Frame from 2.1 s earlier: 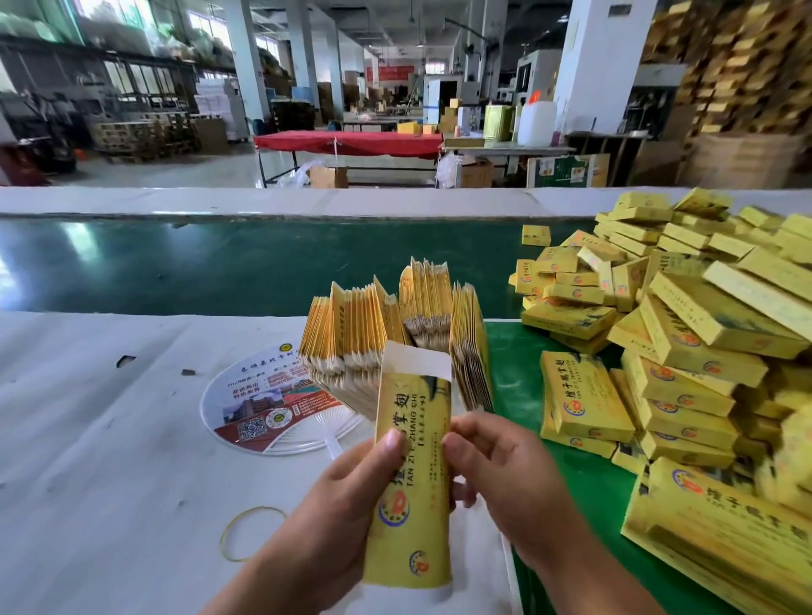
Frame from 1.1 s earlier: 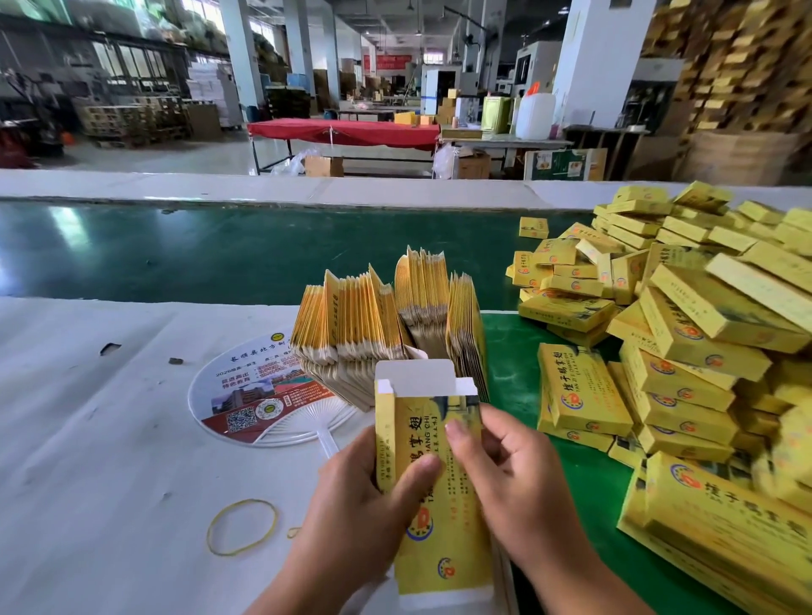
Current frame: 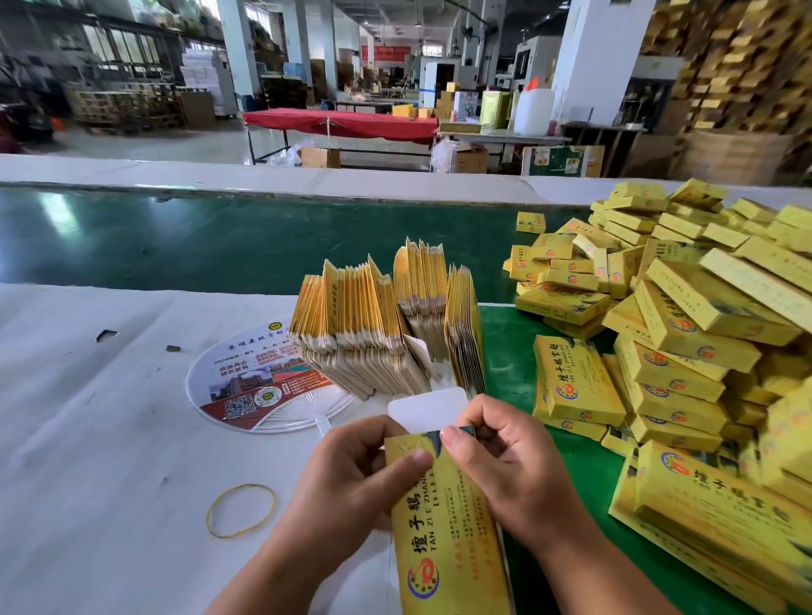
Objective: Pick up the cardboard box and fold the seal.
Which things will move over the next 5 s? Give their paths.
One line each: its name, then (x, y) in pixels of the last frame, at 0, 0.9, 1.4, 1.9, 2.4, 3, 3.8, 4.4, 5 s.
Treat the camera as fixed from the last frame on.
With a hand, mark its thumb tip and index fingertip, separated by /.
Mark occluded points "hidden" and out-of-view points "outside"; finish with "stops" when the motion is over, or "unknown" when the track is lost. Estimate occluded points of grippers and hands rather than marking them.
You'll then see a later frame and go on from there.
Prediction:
yellow printed cardboard box: (445, 520) (423, 535) (417, 535) (426, 438) (441, 424) (439, 425) (461, 456) (421, 435) (422, 456)
left hand: (430, 459)/(416, 464) (410, 443)/(394, 435) (409, 431)/(405, 431) (487, 489)/(424, 396) (460, 475)/(430, 379) (460, 464)/(421, 360) (453, 500)/(457, 405) (400, 429)/(382, 379) (407, 441)/(399, 422)
right hand: (445, 435)/(463, 458) (446, 431)/(427, 419) (437, 437)/(429, 431) (463, 405)/(463, 415) (484, 387)/(477, 394) (464, 400)/(458, 375) (463, 406)/(456, 422) (456, 420)/(458, 383) (454, 422)/(444, 399)

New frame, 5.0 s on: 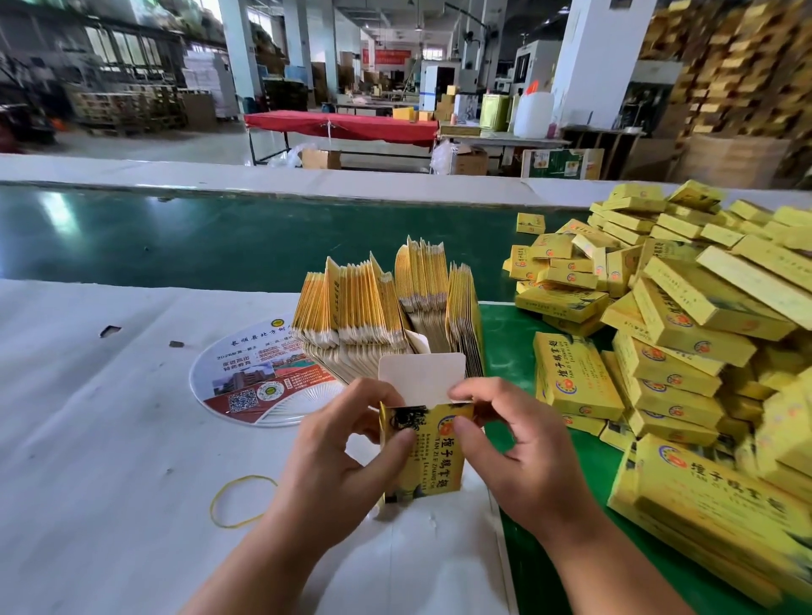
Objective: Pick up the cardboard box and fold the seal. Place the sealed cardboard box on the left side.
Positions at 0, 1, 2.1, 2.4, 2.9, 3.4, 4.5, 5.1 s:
yellow printed cardboard box: (424, 446) (422, 458) (439, 427) (444, 428) (434, 431) (428, 432) (132, 379) (92, 385)
left hand: (410, 432)/(402, 413) (402, 410)/(413, 400) (462, 466)/(424, 378) (464, 469)/(424, 379) (466, 462)/(413, 376) (463, 437)/(424, 345) (101, 383)/(94, 386) (66, 363)/(39, 358)
right hand: (456, 414)/(446, 391) (449, 420)/(451, 398) (469, 392)/(466, 397) (473, 396)/(466, 402) (468, 401)/(457, 378) (442, 421)/(437, 378) (449, 433)/(439, 410) (445, 432)/(443, 440)

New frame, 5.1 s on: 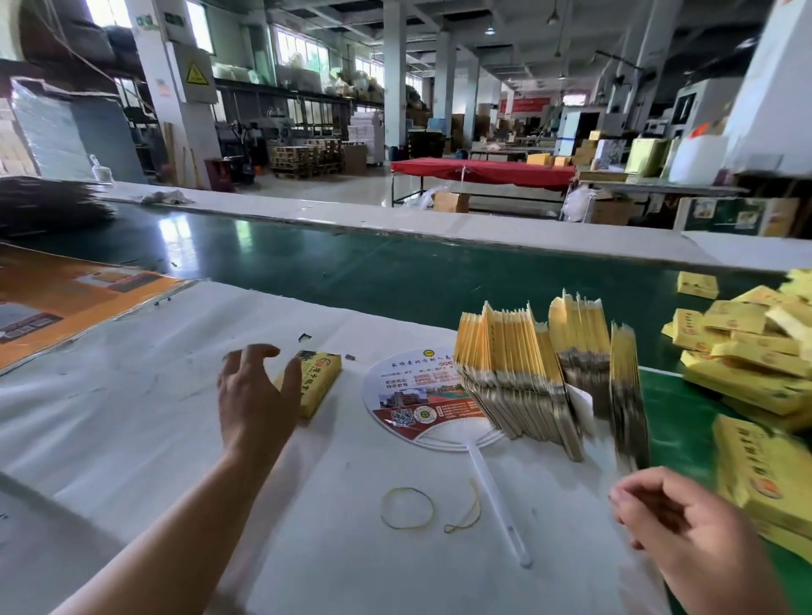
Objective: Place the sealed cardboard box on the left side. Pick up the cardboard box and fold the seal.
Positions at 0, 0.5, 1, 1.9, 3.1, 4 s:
yellow printed cardboard box: hidden hidden (634, 386) (539, 453) (544, 477) (594, 542)
left hand: (293, 361)/(277, 355) (586, 495)/(574, 506) (581, 500)/(578, 514) (489, 404)/(574, 428) (602, 483)/(581, 461) (562, 445)/(576, 485)
right hand: (611, 503)/(613, 511) (630, 431)/(697, 382) (641, 426)/(661, 457) (578, 525)/(551, 492) (596, 559)/(566, 456) (649, 478)/(608, 522)

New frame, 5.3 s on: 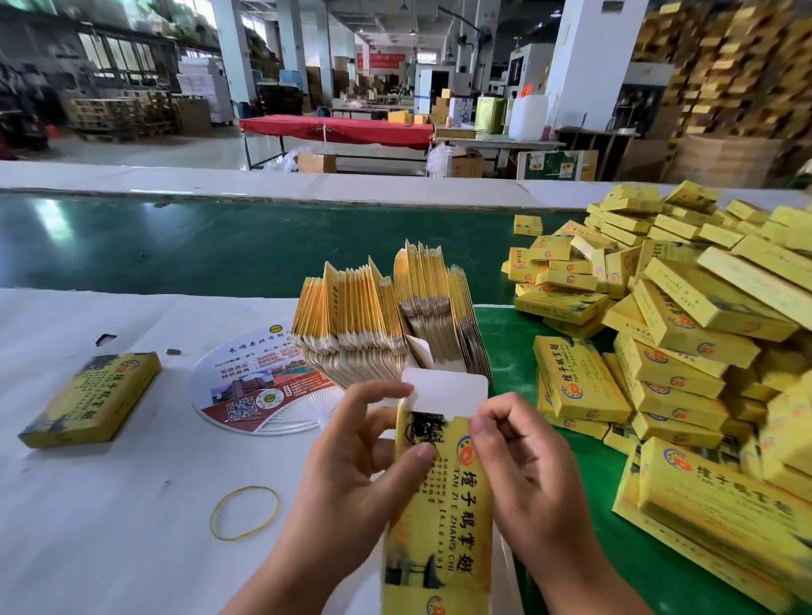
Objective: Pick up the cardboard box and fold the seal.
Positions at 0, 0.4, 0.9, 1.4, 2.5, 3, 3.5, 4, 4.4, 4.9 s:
yellow printed cardboard box: (440, 507) (443, 527) (440, 520) (427, 530) (422, 447) (419, 444) (412, 442) (406, 443) (410, 454) (413, 462)
left hand: (432, 451)/(412, 397) (432, 448)/(402, 470) (430, 457)/(415, 410) (414, 423)/(409, 438) (473, 483)/(428, 401) (465, 477)/(416, 388) (465, 464)/(406, 374) (448, 464)/(389, 376) (453, 483)/(409, 395) (466, 479)/(428, 390)
right hand: (465, 417)/(463, 440) (457, 431)/(462, 464) (444, 450)/(443, 412) (437, 453)/(432, 434) (463, 407)/(462, 421) (466, 415)/(442, 412) (459, 424)/(438, 406) (441, 427)/(419, 404) (443, 434)/(444, 436) (446, 432)/(449, 443)

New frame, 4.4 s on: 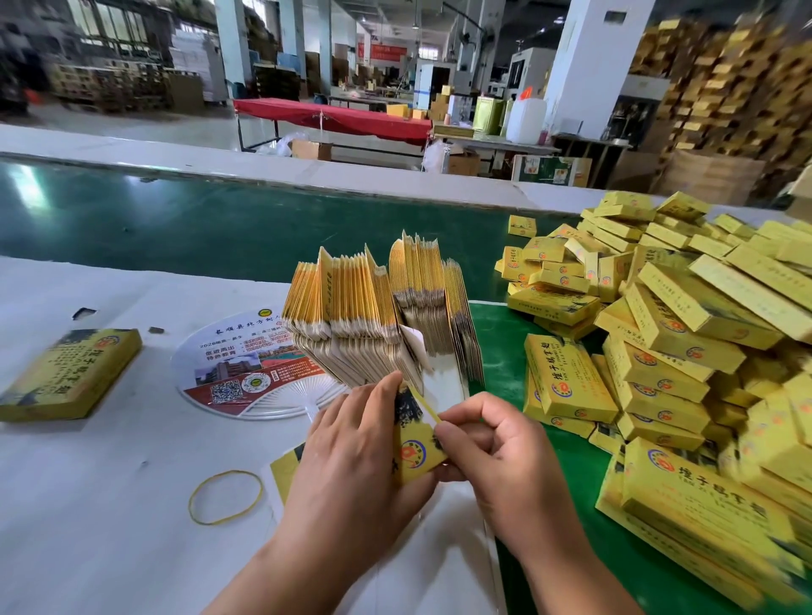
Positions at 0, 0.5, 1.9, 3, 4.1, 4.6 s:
yellow printed cardboard box: (400, 444) (404, 451) (413, 429) (412, 446) (418, 430) (421, 433)
left hand: (442, 474)/(401, 385) (455, 470)/(421, 380) (394, 420)/(375, 370) (397, 410)/(401, 387) (447, 459)/(412, 371) (454, 461)/(411, 376)
right hand: (434, 425)/(435, 426) (438, 422)/(441, 434) (446, 421)/(451, 384) (442, 419)/(441, 387) (439, 406)/(445, 409) (449, 407)/(445, 420)

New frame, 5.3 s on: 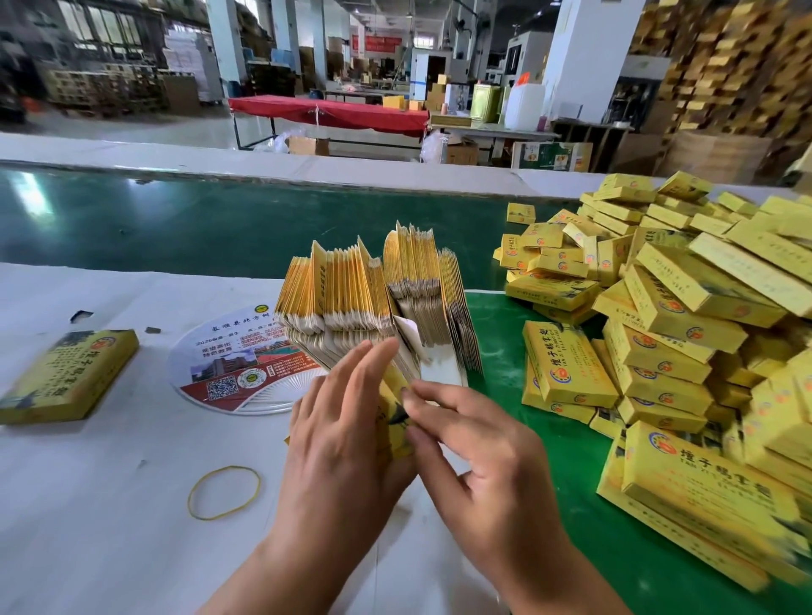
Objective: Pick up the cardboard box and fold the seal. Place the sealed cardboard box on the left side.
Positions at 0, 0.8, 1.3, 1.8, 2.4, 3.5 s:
yellow printed cardboard box: (391, 416) (422, 433) (142, 398) (37, 354) (68, 339) (81, 336)
left hand: (426, 434)/(395, 343) (395, 440)/(406, 417) (90, 439)/(103, 432) outside (100, 386)/(49, 358) (356, 396)/(343, 410)
right hand: (416, 417)/(406, 384) (486, 384)/(478, 382) (439, 420)/(431, 431) (424, 449)/(417, 461) (407, 453)/(408, 479) (477, 350)/(477, 360)

